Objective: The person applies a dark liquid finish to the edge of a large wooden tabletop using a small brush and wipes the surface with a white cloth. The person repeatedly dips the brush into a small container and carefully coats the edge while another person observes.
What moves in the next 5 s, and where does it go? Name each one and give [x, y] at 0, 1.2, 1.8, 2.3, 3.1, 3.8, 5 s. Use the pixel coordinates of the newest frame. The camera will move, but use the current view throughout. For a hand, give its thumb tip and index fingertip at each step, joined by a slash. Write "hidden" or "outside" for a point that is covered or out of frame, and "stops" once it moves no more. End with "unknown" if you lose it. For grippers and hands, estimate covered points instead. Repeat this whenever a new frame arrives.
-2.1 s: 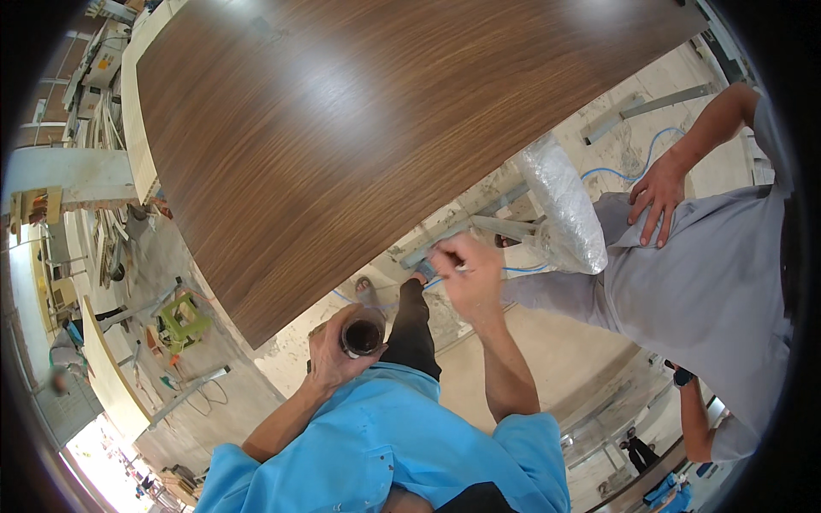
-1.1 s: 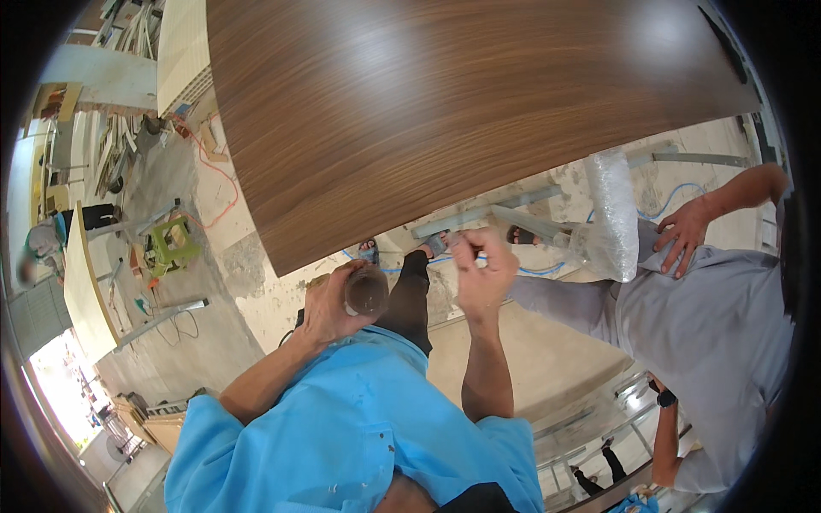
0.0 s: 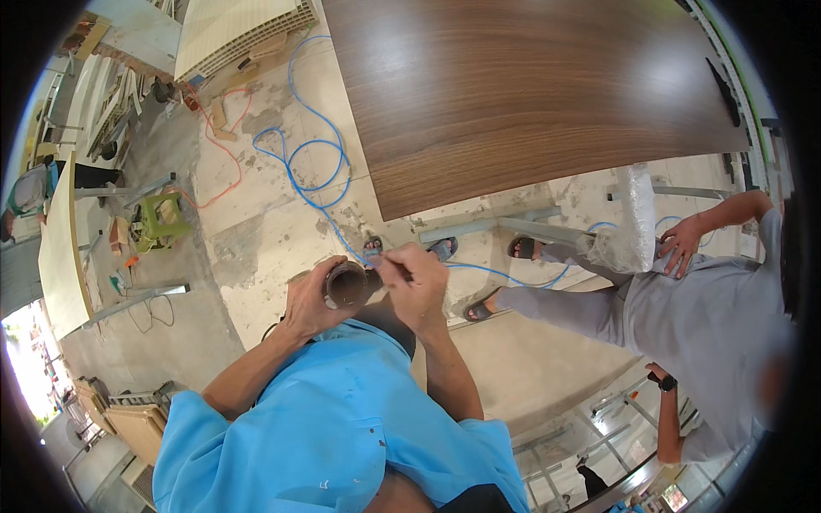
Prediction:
small jar of dark finish: [346, 285] [450, 292] [431, 257] [365, 265] [306, 284] [349, 299] [362, 284]
small thin brush: [382, 264] hidden hidden hidden hidden [394, 234] [520, 206]
white cloth: hidden hidden [570, 184] [631, 136] [525, 187] [402, 260] hidden
left hand: [361, 306]/[343, 257] [454, 318]/[458, 266] [449, 279]/[433, 215] [398, 286]/[357, 216] [350, 302]/[288, 234] [391, 324]/[337, 236] [392, 312]/[358, 237]
right hand: [381, 255]/[390, 257] [424, 292]/[413, 268] [570, 190]/[576, 186] [630, 145]/[638, 139] [550, 183]/[558, 161] [375, 293]/[388, 238] [519, 215]/[519, 209]

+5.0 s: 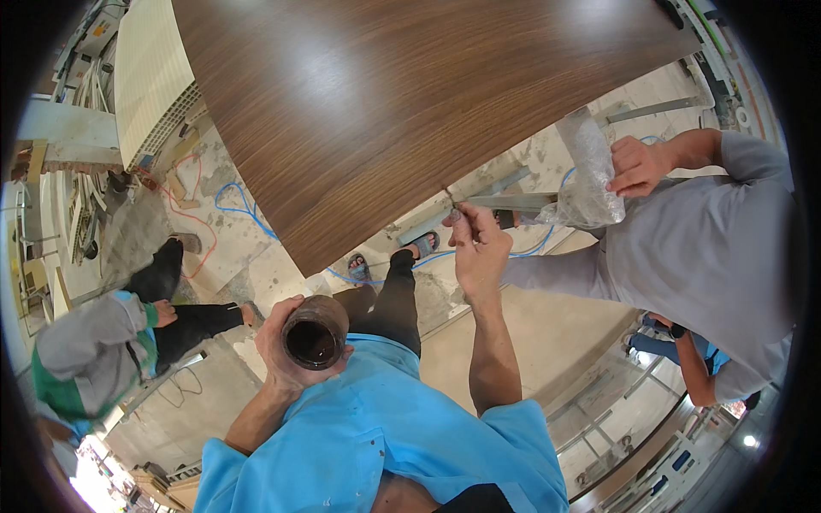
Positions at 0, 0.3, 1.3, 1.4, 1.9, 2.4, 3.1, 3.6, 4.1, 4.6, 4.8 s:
small jar of dark finish: [314, 336] [318, 335] [315, 343] [315, 345] [307, 346] [291, 347] [294, 338] [316, 329] [323, 330] [325, 325] [331, 324]
small thin brush: [454, 204] [448, 209] [453, 207] [421, 227] [374, 255] [379, 259] [482, 187] [455, 205] [419, 225] [437, 219] [484, 185]
white cloth: hidden hidden [319, 292] [318, 294] [313, 343] [310, 390] [315, 385] [337, 374] hidden hidden hidden
left hand: [353, 349]/[294, 299] [357, 349]/[298, 300] [356, 356]/[292, 308] [355, 357]/[292, 309] [346, 356]/[285, 313] [331, 354]/[267, 315] [330, 348]/[271, 307] [353, 341]/[293, 294] [361, 343]/[303, 293] [364, 340]/[305, 289] [368, 339]/[310, 288]
right hand: [455, 214]/[455, 206] [456, 217]/[454, 210] [449, 223]/[447, 219] [422, 234]/[422, 233] [384, 261]/[384, 258] [385, 267]/[381, 266] [478, 197]/[479, 194] [451, 211]/[455, 209] [424, 235]/[425, 231] [443, 223]/[444, 219] [486, 188]/[487, 188]

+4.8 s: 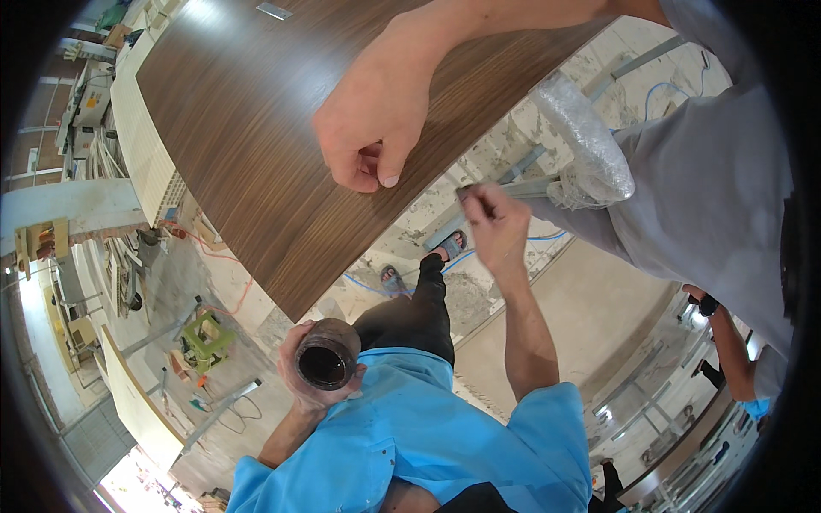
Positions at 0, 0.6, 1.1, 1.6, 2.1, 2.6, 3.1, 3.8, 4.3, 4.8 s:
small jar of dark finish: [327, 357] [340, 348] [353, 339] [355, 337] [350, 343] [345, 352] [342, 361] [295, 374] [295, 377] [370, 332]
small thin brush: [462, 191] [506, 143] [481, 164] [467, 195] [413, 239] [421, 227] [382, 267] [339, 317] [352, 311] [494, 323]
white cloth: hidden [346, 301] [360, 291] [362, 288] [355, 294] hidden hidden hidden [313, 417] [349, 401]
left hand: [366, 366]/[303, 326] [380, 361]/[316, 316] [394, 353]/[331, 305] [395, 353]/[333, 303] [390, 355]/[327, 310] [388, 363]/[323, 318] [383, 369]/[319, 325] [333, 382]/[270, 353] [330, 384]/[275, 354] [392, 353]/[360, 303]
right hand: [464, 194]/[466, 193] [505, 155]/[508, 154] [489, 169]/[494, 166] [465, 195]/[468, 196] [421, 249]/[424, 246] [424, 245]/[422, 244] [396, 267]/[398, 266] [346, 318]/[346, 320] [353, 322]/[355, 320] [486, 328]/[491, 316]

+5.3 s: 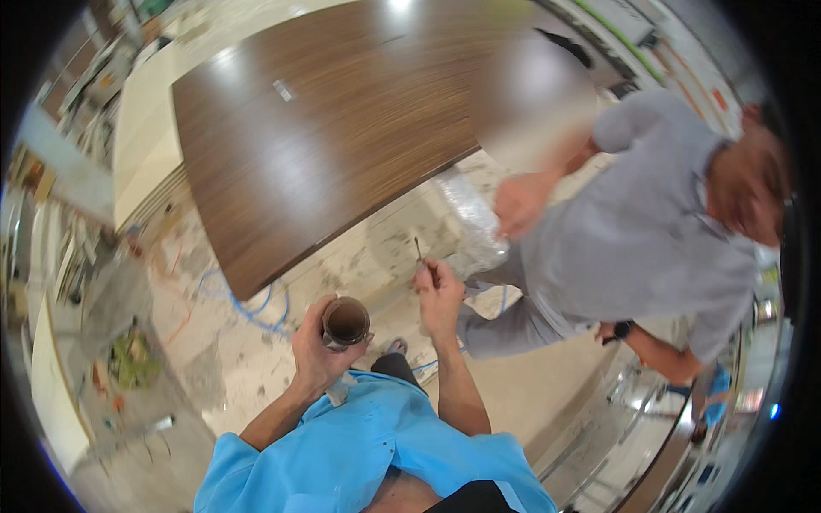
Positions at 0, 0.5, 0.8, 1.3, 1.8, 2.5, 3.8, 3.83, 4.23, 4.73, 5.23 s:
small jar of dark finish: [344, 323] [339, 363] [342, 367] [354, 315] [380, 271] [432, 209] [397, 248] [396, 248] [395, 242] [390, 245] [383, 244]
small thin brush: [421, 256] [389, 223] [401, 217] [411, 217] [444, 206] [458, 203] [459, 190] [461, 190] [458, 188] [457, 186] [424, 207]
white cloth: [339, 390] [373, 412] [376, 415] [377, 364] [386, 323] [434, 252] hidden hidden [415, 280] [415, 292] [409, 288]
left hand: [363, 339]/[330, 300] [363, 364]/[320, 347] [365, 370]/[324, 352] [378, 321]/[336, 295] [398, 281]/[362, 247] [441, 226]/[415, 186] [414, 258]/[378, 225] [414, 257]/[378, 225] [412, 252]/[377, 220] [409, 253]/[372, 224] [401, 253]/[364, 223]
right hand: [420, 269]/[417, 264] [391, 229]/[388, 229] [400, 224]/[396, 223] [407, 226]/[404, 223] [443, 219]/[441, 217] [471, 209]/[464, 197] [464, 198]/[464, 194] [465, 197]/[466, 192] [462, 194]/[463, 189] [458, 198]/[459, 193] [433, 215]/[436, 210]

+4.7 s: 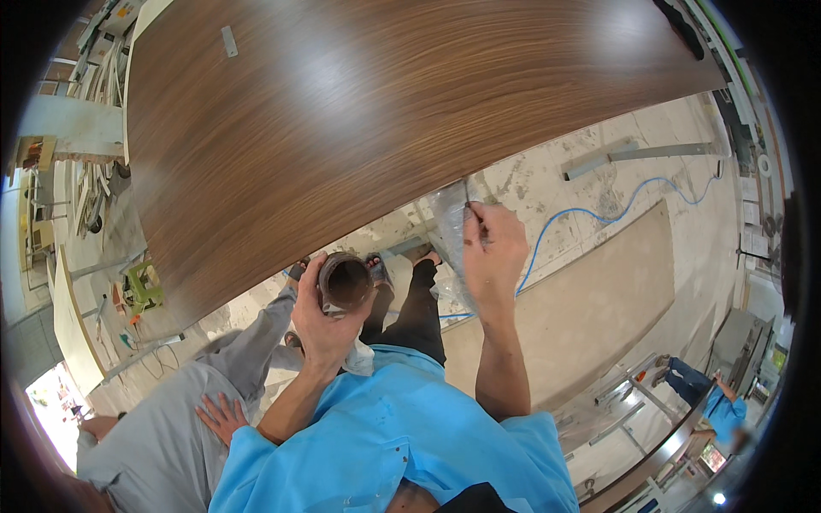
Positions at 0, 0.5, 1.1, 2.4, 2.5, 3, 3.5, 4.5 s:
small jar of dark finish: [344, 283] [333, 283] [332, 282] [357, 279] [360, 274] [368, 264] [370, 268] [343, 275]
small thin brush: [468, 200] [407, 228] [441, 211] [502, 181] [484, 187] [511, 177] [487, 199] [425, 224]
white cloth: [358, 359] [351, 354] [351, 355] [371, 346] [375, 342] [384, 334] [388, 336] [361, 341]
left hand: [370, 294]/[322, 252] [359, 293]/[308, 253] [358, 295]/[308, 254] [385, 290]/[337, 244] [388, 286]/[340, 241] [397, 279]/[347, 230] [399, 282]/[349, 233] [368, 285]/[317, 242]
right hand: [465, 220]/[468, 214] [418, 242]/[423, 238] [444, 226]/[448, 222] [502, 198]/[504, 192] [497, 198]/[500, 192] [508, 194]/[514, 192] [490, 204]/[499, 203] [433, 230]/[441, 231]

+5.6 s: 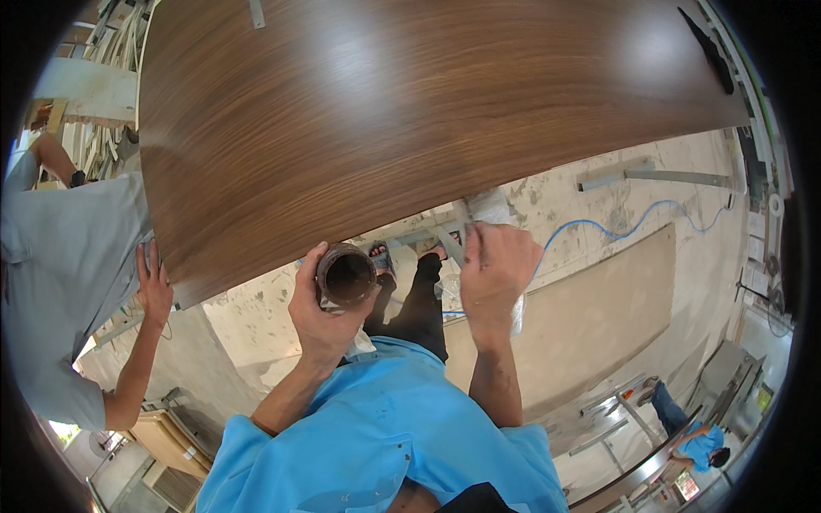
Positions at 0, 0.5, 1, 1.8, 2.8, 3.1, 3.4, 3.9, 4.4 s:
small jar of dark finish: [346, 277] [364, 271] [393, 266] [421, 290] [365, 337] [372, 365] [352, 379] [450, 347] [414, 357]
small thin brush: [470, 215] [527, 196] [522, 195] hidden hidden hidden hidden hidden [497, 225]
white cloth: [361, 344] [379, 339] [408, 332] [543, 242] [606, 126] [309, 243] [267, 348] [490, 389] [465, 395]
left hand: [374, 289]/[323, 244] [392, 287]/[341, 236] [422, 281]/[374, 227] [442, 314]/[394, 250] [400, 363]/[328, 296] [393, 380]/[340, 322] [384, 391]/[313, 345] [485, 346]/[418, 331] [452, 352]/[384, 340]
right hand: [463, 235]/[469, 232] [523, 211]/[523, 209] [534, 204]/[538, 199] [525, 260]/[551, 219] [611, 160]/[623, 120] [352, 260]/[332, 231] [299, 342]/[277, 314] [492, 375]/[473, 316] [503, 243]/[498, 230]

